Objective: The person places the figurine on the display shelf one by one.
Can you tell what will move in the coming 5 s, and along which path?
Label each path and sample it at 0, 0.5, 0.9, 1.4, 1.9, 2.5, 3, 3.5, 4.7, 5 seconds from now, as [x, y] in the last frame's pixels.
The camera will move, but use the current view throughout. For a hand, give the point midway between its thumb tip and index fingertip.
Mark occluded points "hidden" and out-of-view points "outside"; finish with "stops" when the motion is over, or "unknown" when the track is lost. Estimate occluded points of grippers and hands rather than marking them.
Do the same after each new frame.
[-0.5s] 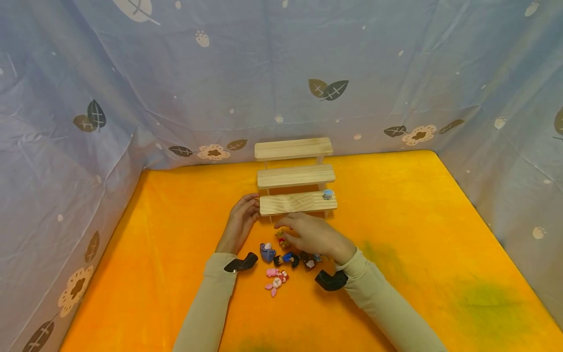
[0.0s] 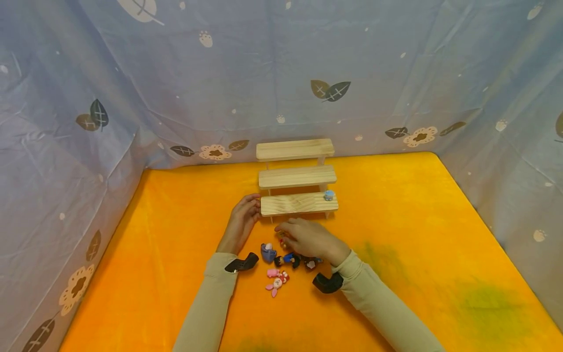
yellow Winnie the Pooh figurine: [283, 240] [282, 237] [281, 242] [282, 244] [282, 239] [279, 233] [287, 219] [306, 196] [318, 190] [315, 193]
right hand: [280, 238] [280, 238] [279, 245] [281, 248] [281, 242] [278, 237] [285, 219] [306, 195] [318, 188] [315, 192]

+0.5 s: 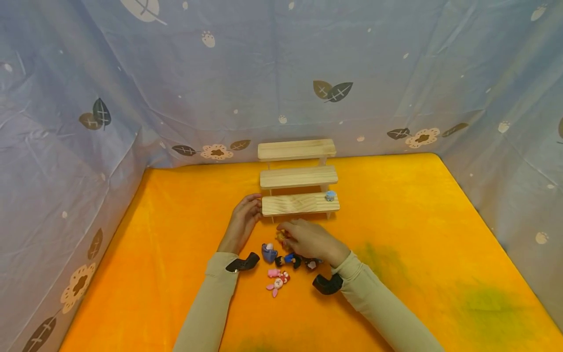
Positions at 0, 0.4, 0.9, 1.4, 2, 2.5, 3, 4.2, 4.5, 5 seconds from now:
yellow Winnie the Pooh figurine: [283, 238] [282, 242] [282, 244] [283, 239] [280, 233] [288, 220] [307, 197] [319, 191] [316, 193] [314, 197]
right hand: [281, 238] [280, 245] [282, 248] [282, 243] [279, 237] [286, 220] [308, 196] [320, 188] [317, 193] [314, 195]

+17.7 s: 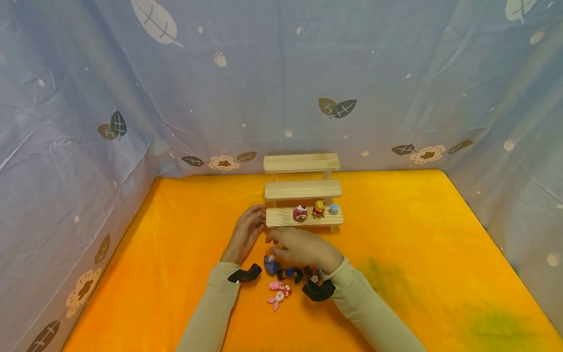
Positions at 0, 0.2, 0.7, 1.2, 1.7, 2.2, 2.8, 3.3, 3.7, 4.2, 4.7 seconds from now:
blue-gray Eeyore figurine: [272, 265] [272, 265] [272, 265] [268, 269] [269, 269] [270, 266] [268, 250] [273, 222] [279, 212] [283, 204] [284, 205]
right hand: [269, 249] [270, 251] [268, 262] [263, 270] [264, 273] [266, 269] [265, 249] [273, 220] [277, 212] [284, 204] [284, 204]

